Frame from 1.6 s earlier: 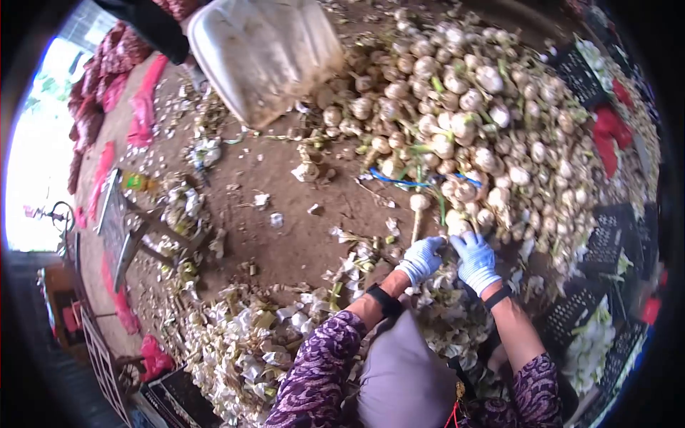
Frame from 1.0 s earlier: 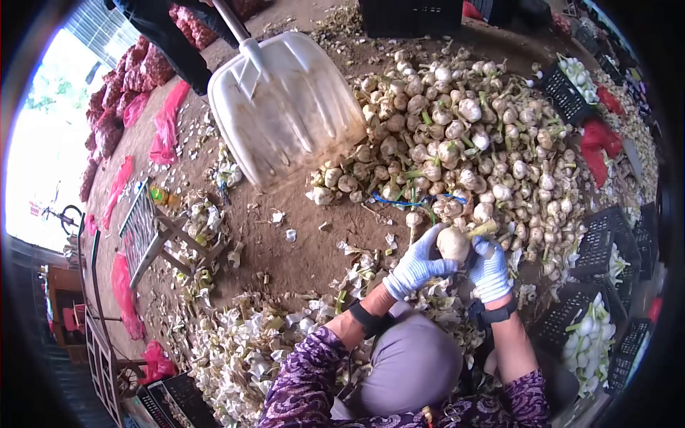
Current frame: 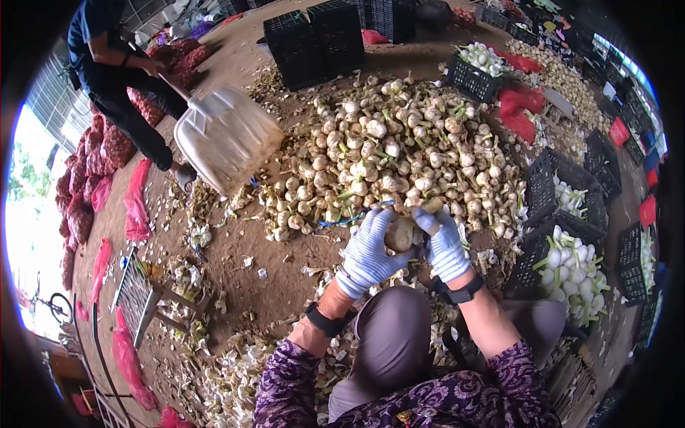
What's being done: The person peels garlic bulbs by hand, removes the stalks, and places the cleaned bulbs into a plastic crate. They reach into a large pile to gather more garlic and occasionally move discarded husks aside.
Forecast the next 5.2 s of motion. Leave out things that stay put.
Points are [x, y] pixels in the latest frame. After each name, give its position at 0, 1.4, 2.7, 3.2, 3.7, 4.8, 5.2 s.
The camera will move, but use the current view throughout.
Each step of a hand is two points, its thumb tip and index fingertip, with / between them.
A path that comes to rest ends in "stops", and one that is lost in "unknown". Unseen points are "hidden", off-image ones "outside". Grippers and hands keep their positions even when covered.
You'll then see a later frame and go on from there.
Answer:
large garlic bulb with green stalk: [400, 234] [392, 236] [368, 249] [390, 229] [364, 262] [597, 303] hidden
left hand: [409, 250]/[392, 212] [389, 231]/[385, 221] [345, 277]/[348, 273] [300, 291]/[297, 288] [340, 299]/[341, 294] [388, 259]/[386, 250] [326, 294]/[325, 284]
right hand: [418, 213]/[417, 213] [412, 227]/[409, 220] [399, 226]/[389, 223] [395, 237]/[391, 233] [395, 241]/[388, 243] [580, 297]/[582, 300] [538, 275]/[538, 276]

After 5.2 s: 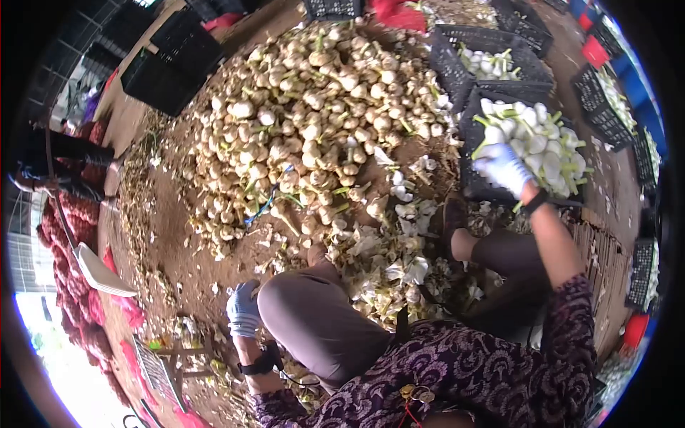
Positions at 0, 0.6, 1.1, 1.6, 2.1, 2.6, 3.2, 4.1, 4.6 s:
garlic bulb with green stalk: hidden [370, 211] [360, 255] [363, 248] [386, 244] [375, 244] [368, 245] [360, 256] [367, 255]
left hand: [260, 292]/[256, 284] [272, 309]/[267, 289] [368, 278]/[348, 238] [384, 263]/[361, 231] [378, 258]/[384, 239] [393, 263]/[367, 226] [385, 263]/[367, 232] [332, 234]/[361, 230] [357, 242]/[371, 241]
right hand: [477, 168]/[478, 168] [370, 211]/[368, 204] [383, 236]/[362, 246] [395, 226]/[390, 234] [394, 226]/[387, 225] [396, 230]/[390, 222] [397, 237]/[389, 230] [390, 243]/[388, 228] [392, 237]/[383, 228]

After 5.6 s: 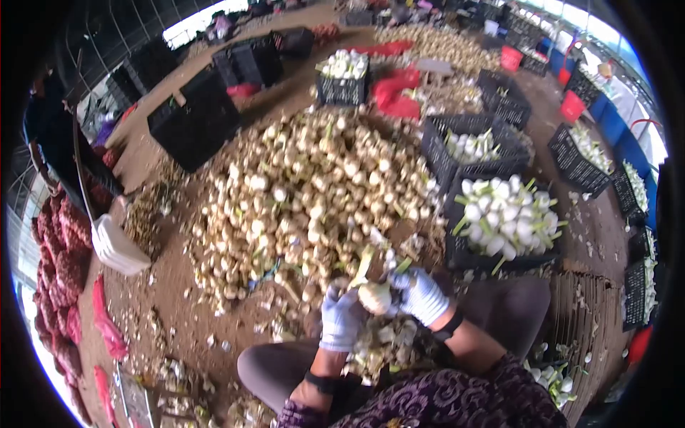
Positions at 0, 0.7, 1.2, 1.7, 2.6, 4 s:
garlic bulb with green stalk: [375, 297] [413, 256] [469, 232] hidden hidden hidden
small garlic bulb with green stalk: hidden hidden hidden [412, 241] [328, 290] [358, 295]
left hand: [354, 292]/[352, 282] [328, 307]/[332, 300] [385, 320]/[376, 309] [380, 328]/[377, 322] [338, 292]/[324, 280] [356, 297]/[345, 278]
right hand: [394, 275]/[388, 278] [432, 239]/[425, 248] [475, 233]/[475, 230] [422, 245]/[417, 236] [335, 294]/[330, 276] [371, 295]/[362, 282]

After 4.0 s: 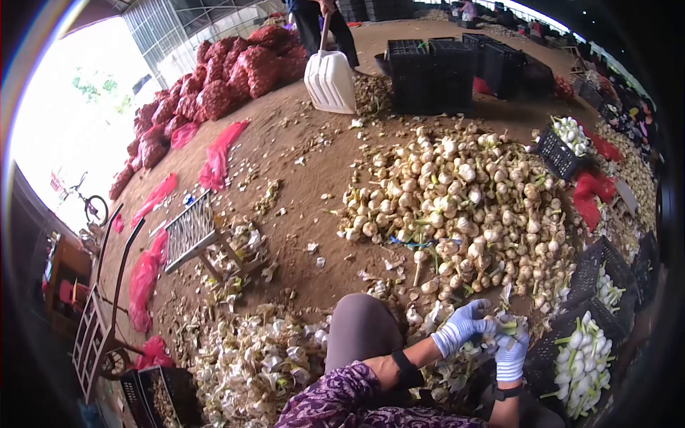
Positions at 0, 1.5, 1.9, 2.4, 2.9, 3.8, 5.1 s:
small garlic bulb with green stalk: [491, 325] [496, 317] [507, 322] [517, 318] [490, 320] [467, 323] hidden
left hand: [495, 326]/[492, 305] [499, 320]/[500, 302] [485, 318]/[491, 298] [486, 320]/[487, 309] [465, 305]/[457, 308] [464, 318]/[467, 321] [461, 329]/[462, 324]
right hand: [499, 333]/[501, 318] [506, 320]/[506, 314] [507, 325]/[503, 319] [532, 314]/[524, 314] [506, 317]/[502, 318] [474, 280]/[481, 275] [466, 329]/[473, 324]

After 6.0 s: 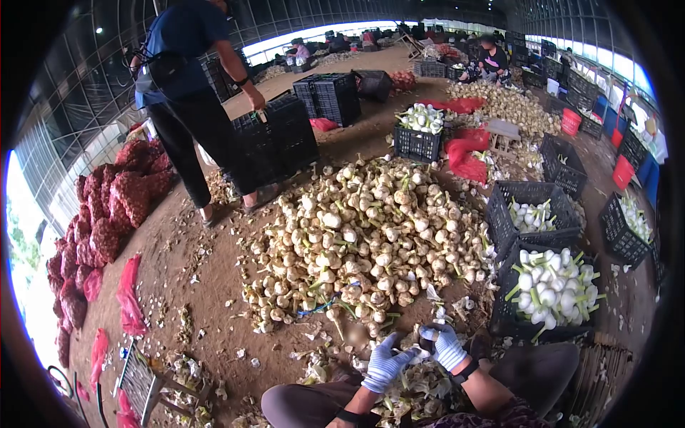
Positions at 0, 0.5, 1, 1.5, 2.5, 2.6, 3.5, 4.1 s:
small garlic bulb with short stalk: [405, 346] [405, 343] [407, 347] [399, 345] [407, 338] [415, 337] [425, 328] [427, 332]
left hand: [415, 351]/[403, 336] [413, 352]/[404, 337] [417, 356]/[405, 342] [399, 350]/[399, 337] [403, 342]/[403, 333] [395, 340]/[401, 338] [407, 363]/[405, 352] [417, 351]/[414, 345]
right hand: [423, 329]/[419, 332] [420, 332]/[418, 334] [414, 341]/[410, 333] [416, 343]/[413, 326] [422, 336]/[418, 331] [426, 333]/[422, 330] [437, 321]/[433, 319] [443, 323]/[433, 321]

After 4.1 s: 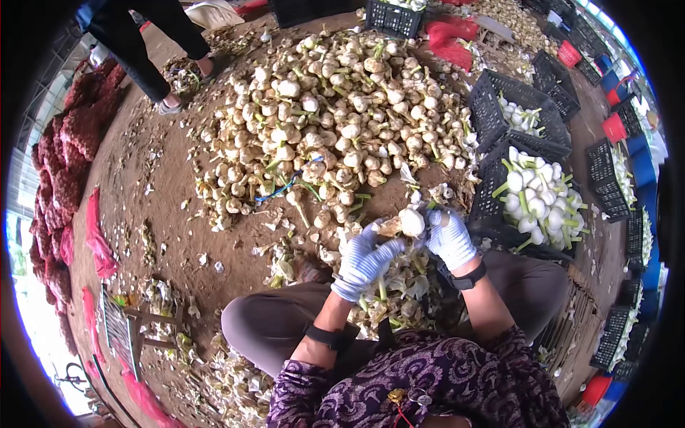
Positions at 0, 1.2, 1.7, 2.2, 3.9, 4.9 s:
left hand: [398, 247]/[394, 239] [392, 243]/[394, 242] [390, 242]/[394, 243] [377, 237]/[380, 239] [396, 260]/[400, 251] [391, 258]/[389, 243]
right hand: [430, 213]/[417, 209] [418, 215]/[411, 215] [416, 220]/[411, 219] [429, 215]/[417, 214] [432, 152]/[430, 148] [387, 270]/[384, 260]

